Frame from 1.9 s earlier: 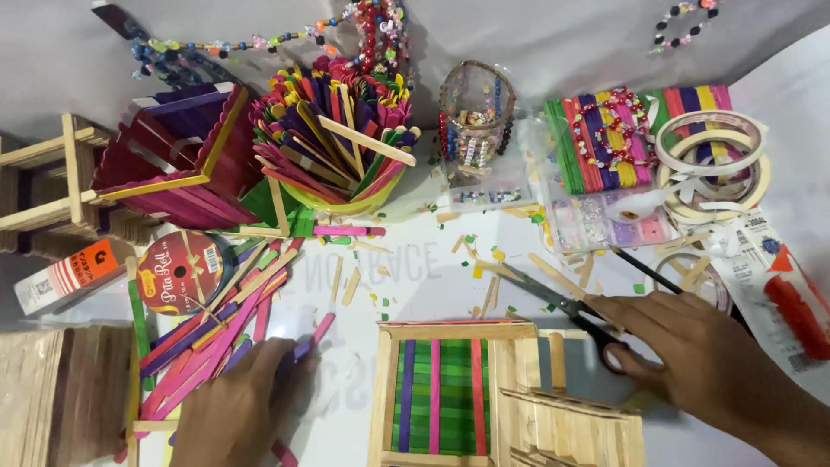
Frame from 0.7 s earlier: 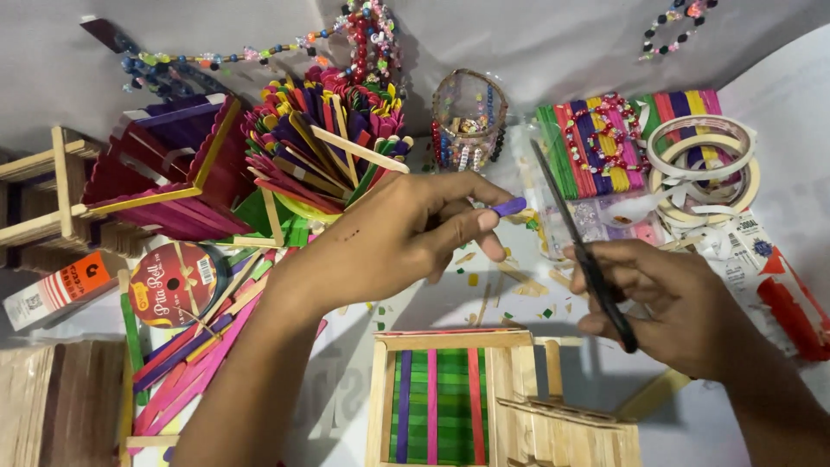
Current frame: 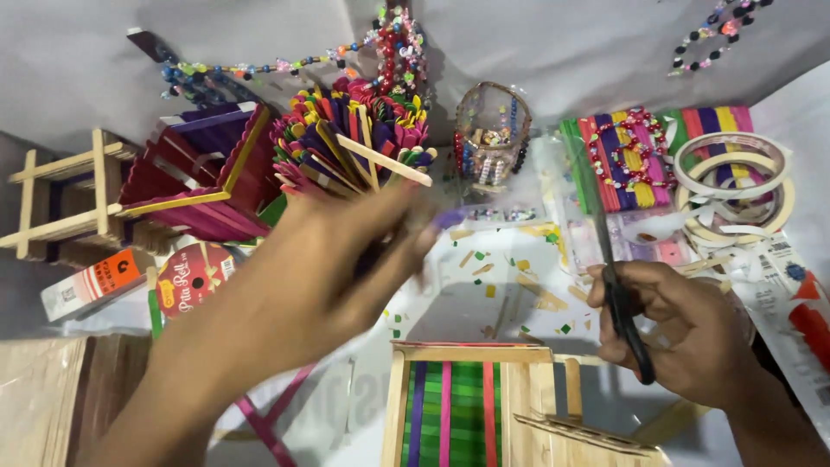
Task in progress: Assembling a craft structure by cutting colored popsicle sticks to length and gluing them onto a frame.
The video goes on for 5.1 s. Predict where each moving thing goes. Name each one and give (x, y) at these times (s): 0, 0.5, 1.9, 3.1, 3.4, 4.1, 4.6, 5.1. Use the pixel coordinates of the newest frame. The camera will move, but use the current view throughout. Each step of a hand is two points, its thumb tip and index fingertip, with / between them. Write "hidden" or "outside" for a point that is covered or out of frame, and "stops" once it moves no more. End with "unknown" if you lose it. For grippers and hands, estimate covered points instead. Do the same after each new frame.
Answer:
black and red scissors: (612, 275) (619, 270) (576, 275) (570, 275) (568, 273) (568, 271) (568, 270) (590, 261)
purple popsicle stick: (438, 224) (263, 422) (526, 222) (529, 229) (529, 228) (531, 232) (532, 234) (525, 235)
left hand: (425, 246)/(444, 237) (286, 422)/(277, 421) (534, 234)/(544, 246) (533, 236)/(546, 247) (531, 237)/(545, 246) (532, 241)/(544, 250) (535, 243)/(549, 251) (533, 215)/(528, 210)
right hand: (598, 346)/(603, 278) (602, 342)/(604, 277) (572, 340)/(563, 270) (570, 337)/(557, 276) (564, 332)/(555, 276) (564, 336)/(557, 275) (562, 333)/(557, 274) (575, 316)/(573, 260)

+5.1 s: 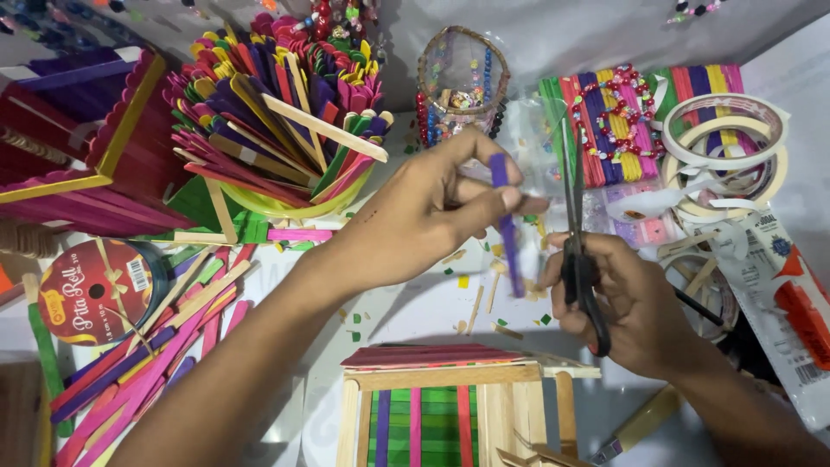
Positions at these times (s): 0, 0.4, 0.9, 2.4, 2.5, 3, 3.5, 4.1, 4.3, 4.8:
black and red scissors: (575, 246) (635, 226) (614, 243) (587, 253) (586, 253) (589, 254) (590, 258) (606, 245) (581, 272) (547, 290)
purple popsicle stick: (507, 226) (542, 230) (537, 284) (519, 211) (520, 211) (521, 213) (524, 223) (526, 195) (549, 264) (494, 390)
left hand: (517, 201)/(511, 195) (531, 231)/(501, 222) (536, 293)/(539, 298) (513, 217)/(563, 193) (515, 217)/(563, 192) (517, 220)/(564, 193) (521, 229)/(573, 206) (513, 217)/(522, 223) (532, 276)/(524, 278) (478, 389)/(502, 379)
right hand: (558, 310)/(556, 246) (574, 284)/(603, 235) (562, 293)/(594, 241) (558, 335)/(559, 252) (556, 333)/(559, 250) (558, 339)/(560, 251) (559, 342)/(554, 255) (564, 318)/(577, 230) (586, 334)/(581, 261) (623, 326)/(602, 283)

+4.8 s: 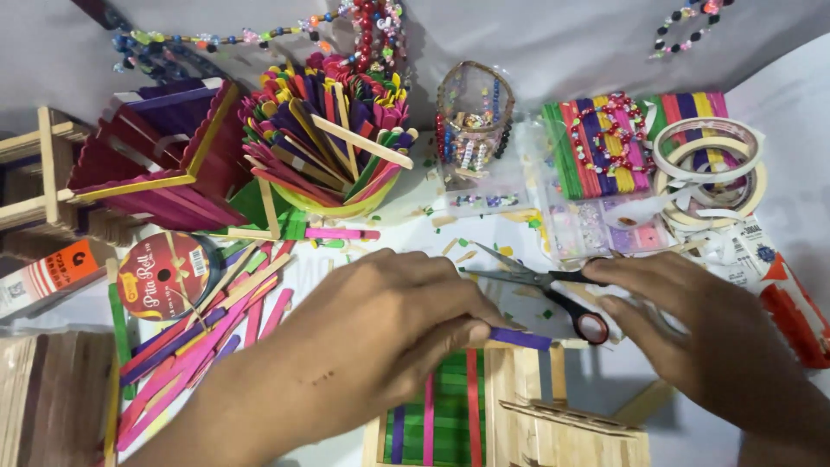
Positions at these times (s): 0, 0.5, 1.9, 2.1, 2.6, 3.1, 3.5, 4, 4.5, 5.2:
purple popsicle stick: (493, 333) (495, 340) (454, 345) (457, 346) (458, 347) (458, 345) (458, 349) stops
left hand: (480, 331)/(499, 328) (479, 350)/(484, 335) (392, 352)/(413, 350) (404, 349)/(422, 350) (414, 345)/(412, 355) (393, 349)/(425, 324) (392, 355)/(430, 298) (413, 342)/(411, 360) (432, 346)/(425, 360) (439, 348)/(422, 368)
right hand: (611, 313)/(592, 276) (546, 368)/(525, 351) (552, 357)/(542, 347) (548, 356)/(538, 346) (544, 355)/(531, 345) (545, 353)/(533, 346) (547, 355)/(535, 348) (544, 353)/(531, 343) (546, 352)/(536, 345) (539, 356)/(533, 344)

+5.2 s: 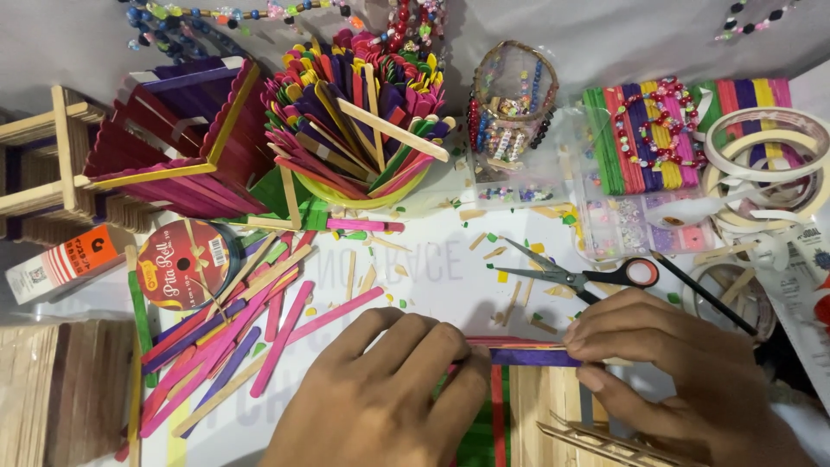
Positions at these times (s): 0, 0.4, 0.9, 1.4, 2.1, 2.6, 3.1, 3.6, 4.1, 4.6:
purple popsicle stick: (502, 357) (501, 356) (505, 357) (537, 355) (502, 354) (516, 357) stops
small white glue bottle: (690, 211) (690, 211) (690, 211) (690, 211) (690, 211) (690, 211) (690, 211) (688, 210) (685, 212) (685, 288)
left hand: (479, 358)/(459, 377) (477, 360)/(465, 372) (492, 365)/(469, 389) (485, 361)/(498, 359) (477, 369)/(509, 314) (497, 371)/(482, 368) (499, 368)/(484, 371) (485, 365)/(496, 363) (486, 367)/(492, 370) (485, 375)/(494, 363)
right hand: (580, 365)/(574, 352) (581, 365)/(574, 352) (595, 353)/(575, 353) (583, 359)/(574, 351) stops

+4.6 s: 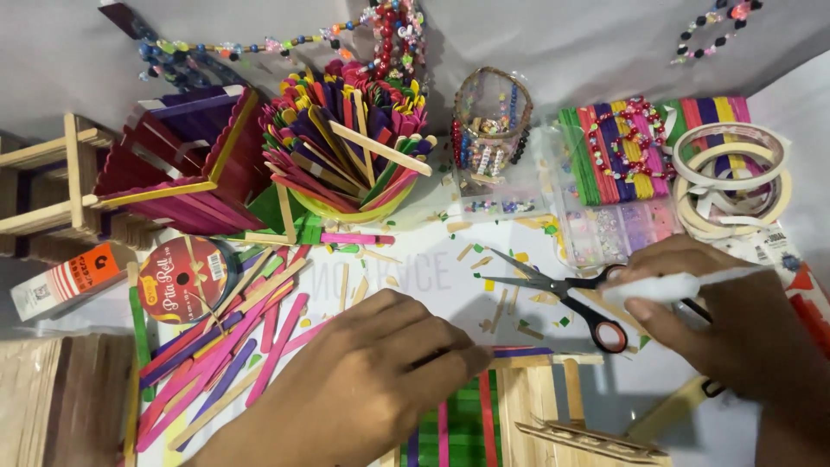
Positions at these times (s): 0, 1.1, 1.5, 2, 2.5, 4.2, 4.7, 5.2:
purple popsicle stick: (501, 353) (353, 224) (326, 220) (322, 221) (332, 223) (348, 226) stops
small white glue bottle: (656, 289) (658, 323) (575, 315) (563, 319) (577, 324) (657, 336) (643, 335) (627, 334)
left hand: (468, 369)/(477, 359) (332, 242)/(331, 239) (301, 241)/(299, 236) (287, 241)/(295, 233) (302, 243)/(307, 234) (327, 248)/(323, 239) (323, 246)/(319, 233) (327, 246)/(326, 238)
right hand: (634, 304)/(618, 279) (669, 345)/(646, 307) (595, 335)/(568, 296) (601, 340)/(566, 295) (612, 345)/(584, 310) (693, 344)/(673, 351) unknown

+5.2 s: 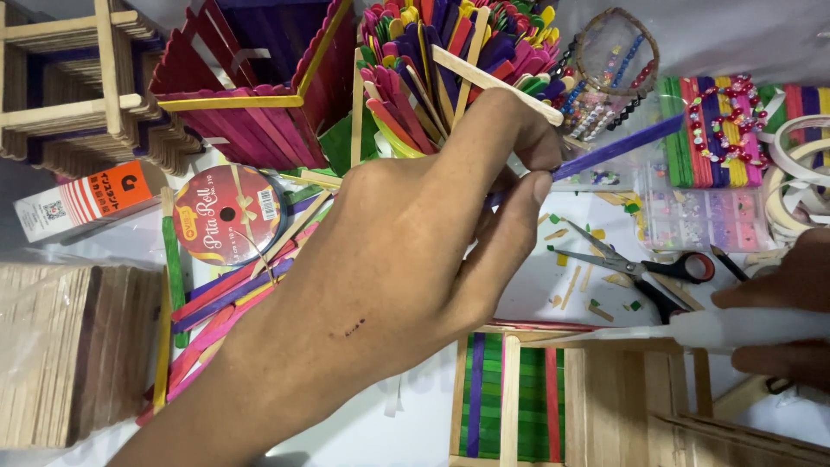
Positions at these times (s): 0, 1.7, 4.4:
purple popsicle stick: (584, 161) (543, 179) (549, 188)
small white glue bottle: (742, 328) outside (797, 345)
left hand: (531, 188)/(534, 176) (517, 191)/(512, 183) (521, 202)/(516, 192)
right hand: (743, 346)/(719, 292) outside (765, 368)/(724, 326)

